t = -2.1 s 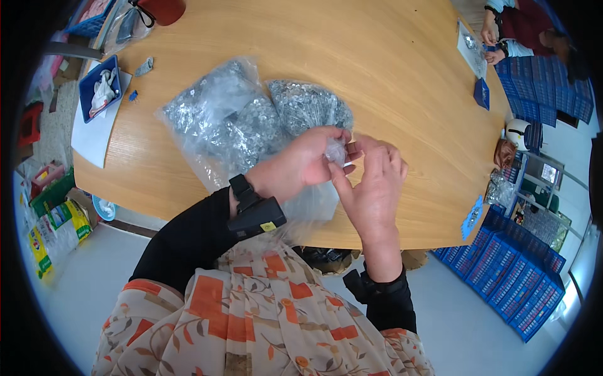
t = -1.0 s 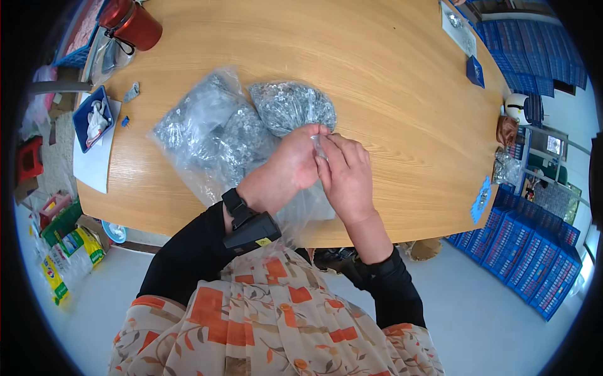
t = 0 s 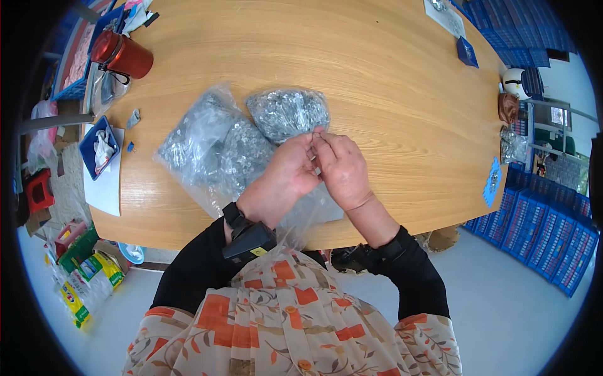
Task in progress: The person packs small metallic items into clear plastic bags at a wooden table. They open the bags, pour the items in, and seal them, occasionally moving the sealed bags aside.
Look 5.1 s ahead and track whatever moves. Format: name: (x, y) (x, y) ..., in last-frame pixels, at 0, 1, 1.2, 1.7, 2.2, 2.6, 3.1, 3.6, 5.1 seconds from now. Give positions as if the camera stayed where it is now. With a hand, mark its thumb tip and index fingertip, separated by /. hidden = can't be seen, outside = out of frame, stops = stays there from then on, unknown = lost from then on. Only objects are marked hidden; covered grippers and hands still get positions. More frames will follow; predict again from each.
small clear bag of metal parts: (288, 115) (286, 109) (286, 107) (289, 105) (286, 101) (289, 102) (300, 99) (307, 101) (263, 50)
left hand: (311, 133)/(323, 130) (312, 123)/(321, 127) (310, 122)/(321, 125) (298, 118)/(308, 129) (300, 118)/(307, 124) (306, 130)/(314, 127) (295, 122)/(306, 105) (300, 116)/(307, 108) (216, 30)/(232, 24)
right hand: (322, 157)/(316, 134) (322, 143)/(317, 124) (322, 132)/(325, 123) (312, 129)/(311, 125) (318, 137)/(316, 116) (315, 121)/(323, 121) (304, 104)/(308, 118) (312, 106)/(310, 125) (388, 181)/(382, 182)

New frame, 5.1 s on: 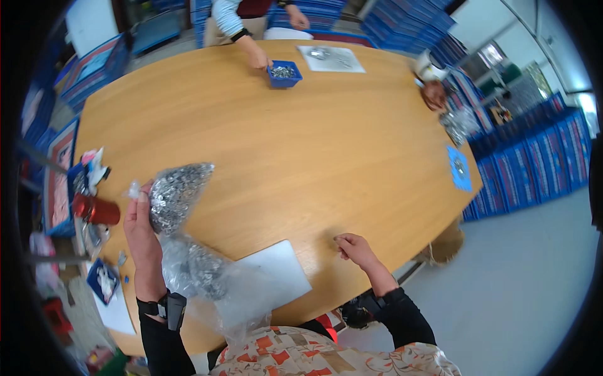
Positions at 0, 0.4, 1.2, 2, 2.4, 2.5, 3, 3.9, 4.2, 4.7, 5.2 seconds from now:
small clear bag of metal parts: (175, 196) (144, 294) (160, 348) (150, 342) (151, 328) (150, 323) (156, 314) (156, 314) (157, 314) (155, 314) (110, 209)
left hand: (141, 195)/(151, 184) (116, 311)/(118, 297) (156, 350)/(156, 345) (142, 339)/(143, 335) (143, 329)/(144, 324) (141, 326)/(143, 322) (145, 314)/(147, 310) (146, 312)/(148, 310) (146, 311)/(148, 309) (144, 312)/(146, 310) (91, 194)/(99, 190)
right hand: (338, 239)/(335, 242) (299, 223)/(298, 224) (335, 197)/(330, 187) (221, 354)/(219, 347) (239, 344)/(236, 339) (265, 329)/(260, 326) (250, 320)/(247, 306) (194, 295)/(193, 271) (186, 299)/(185, 281) (194, 302)/(190, 284) (190, 300)/(189, 284)

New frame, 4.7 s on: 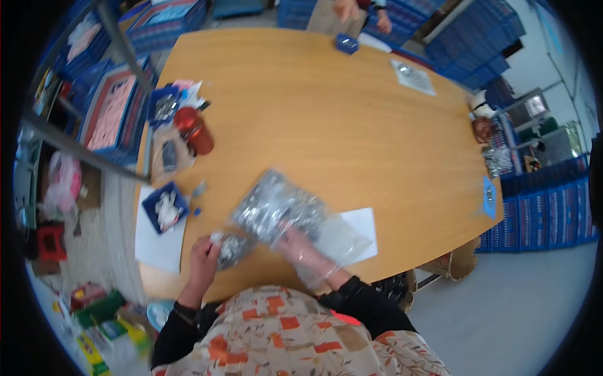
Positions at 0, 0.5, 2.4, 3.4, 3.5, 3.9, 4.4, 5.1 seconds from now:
small clear bag of metal parts: (232, 249) (250, 126) (263, 134) (257, 144) (256, 145) (256, 145) (250, 148) (247, 147)
left hand: (218, 245)/(221, 244) (238, 105)/(240, 106) (259, 114)/(258, 119) (257, 124)/(255, 127) (256, 123)/(254, 126) (256, 123)/(255, 126) (244, 126)/(244, 126) (243, 124)/(245, 126)
right hand: (280, 244)/(277, 228) (280, 240)/(280, 226) (273, 242)/(272, 227) (285, 247)/(280, 242) (289, 247)/(285, 242) (299, 256)/(297, 242) (326, 269)/(317, 259) (512, 201)/(517, 184)

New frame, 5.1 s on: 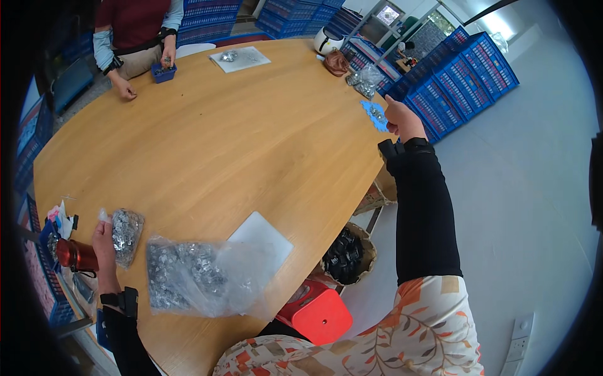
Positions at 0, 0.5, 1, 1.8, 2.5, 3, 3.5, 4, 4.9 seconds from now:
right hand: (393, 112)/(389, 92) (400, 123)/(396, 104) (394, 115)/(389, 95) (387, 119)/(387, 105) (382, 119)/(389, 100) (367, 128)/(369, 111) (297, 252)/(295, 230) (295, 243)/(296, 222) (368, 116)/(372, 101)

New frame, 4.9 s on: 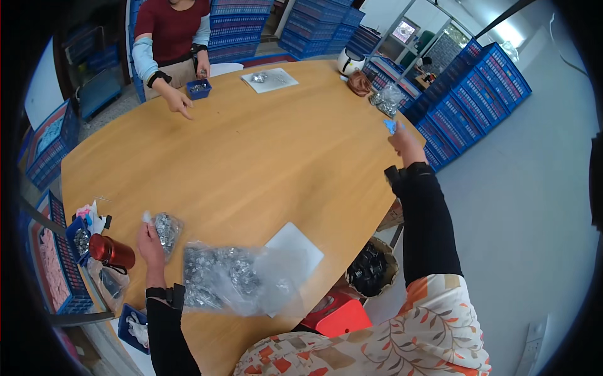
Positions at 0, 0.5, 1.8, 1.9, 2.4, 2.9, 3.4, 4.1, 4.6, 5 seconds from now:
small clear bag of metal parts: (166, 233) (168, 232) (192, 338) (200, 343) (203, 354) (211, 355) (211, 364) outside stops
large clear bag of metal parts: (240, 278) (240, 278) (241, 278) (239, 279) (234, 281) (236, 285) (233, 279) (244, 260) (230, 264) (211, 260)
left hand: (151, 223)/(153, 221) (151, 221)/(153, 219) (168, 344)/(175, 339) (178, 350)/(183, 346) (181, 362)/(187, 358) (189, 363)/(189, 354) (196, 370)/(199, 363) outside/(195, 374) stops
right hand: (395, 136)/(398, 121) (378, 144)/(382, 126) (304, 296)/(299, 290) (283, 301)/(276, 293) (240, 306)/(234, 299) (305, 313)/(304, 304) (285, 292)/(285, 283) (295, 276)/(293, 272) (262, 258)/(259, 259) (238, 256)/(236, 260)

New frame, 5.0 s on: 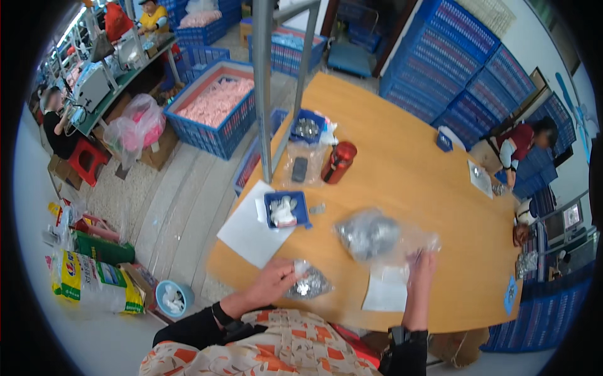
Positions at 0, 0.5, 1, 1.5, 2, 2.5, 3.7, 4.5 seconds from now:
small clear bag of metal parts: (308, 283) (315, 279) (326, 269) (317, 271) (317, 271) (318, 269) (321, 264) (315, 263)
large clear bag of metal parts: (380, 239) (379, 256) stops
left hand: (301, 276)/(305, 276) (312, 272)/(314, 273) (323, 265)/(325, 261) (316, 258)/(322, 256) (317, 274)/(322, 265) (318, 277)/(327, 255) (322, 267)/(315, 264) (320, 265)/(321, 273)
right hand: (423, 250)/(419, 251) (410, 301)/(429, 287) (333, 285)/(327, 271) (324, 271)/(325, 267) (319, 274)/(321, 269) (325, 266)/(325, 266) (335, 267)/(331, 271) (342, 296)/(338, 289)

